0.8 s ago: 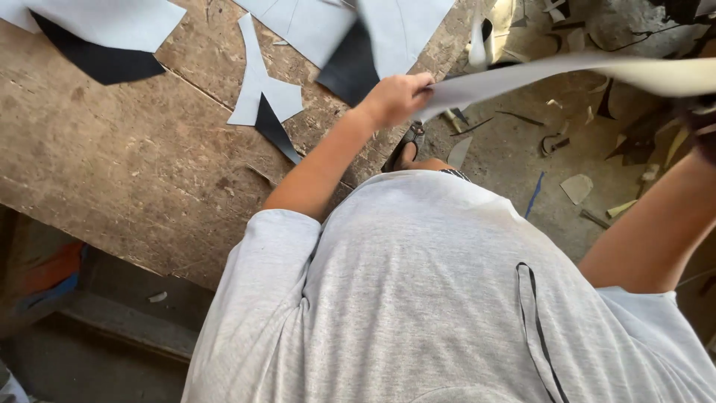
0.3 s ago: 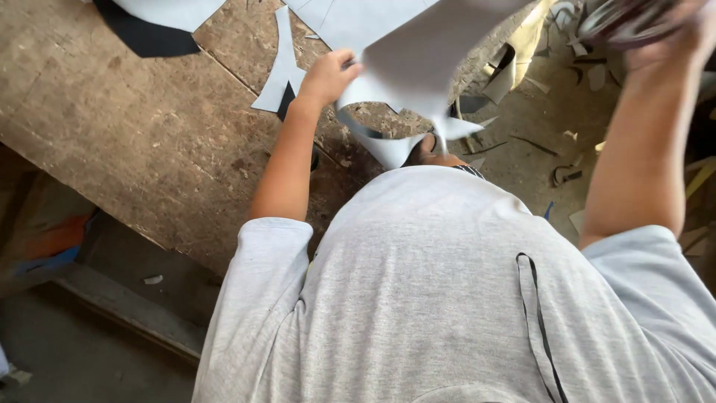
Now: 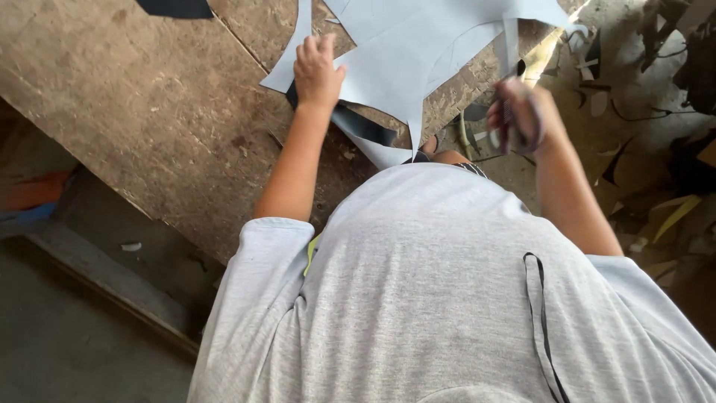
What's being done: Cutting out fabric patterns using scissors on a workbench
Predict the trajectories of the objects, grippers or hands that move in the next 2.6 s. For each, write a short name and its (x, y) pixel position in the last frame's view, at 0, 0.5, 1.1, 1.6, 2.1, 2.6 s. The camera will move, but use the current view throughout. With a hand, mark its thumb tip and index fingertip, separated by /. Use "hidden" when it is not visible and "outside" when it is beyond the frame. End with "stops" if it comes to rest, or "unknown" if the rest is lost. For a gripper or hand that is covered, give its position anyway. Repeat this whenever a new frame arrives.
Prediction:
large scissors with dark handles: (515, 98) (444, 105) (443, 89) (448, 79) (559, 32) (534, 62)
light gray fabric piece with black backing: (386, 73) (365, 77) (364, 81) (387, 68) (415, 87) outside
left hand: (347, 64)/(335, 42) (421, 105)/(405, 71) (413, 105)/(418, 78) (412, 81)/(398, 54) (422, 64)/(415, 49) outside/(328, 4)
right hand: (502, 84)/(494, 94) (430, 93)/(432, 106) (420, 73)/(428, 93) (428, 54)/(432, 74) (573, 4)/(535, 17) (526, 55)/(512, 56)

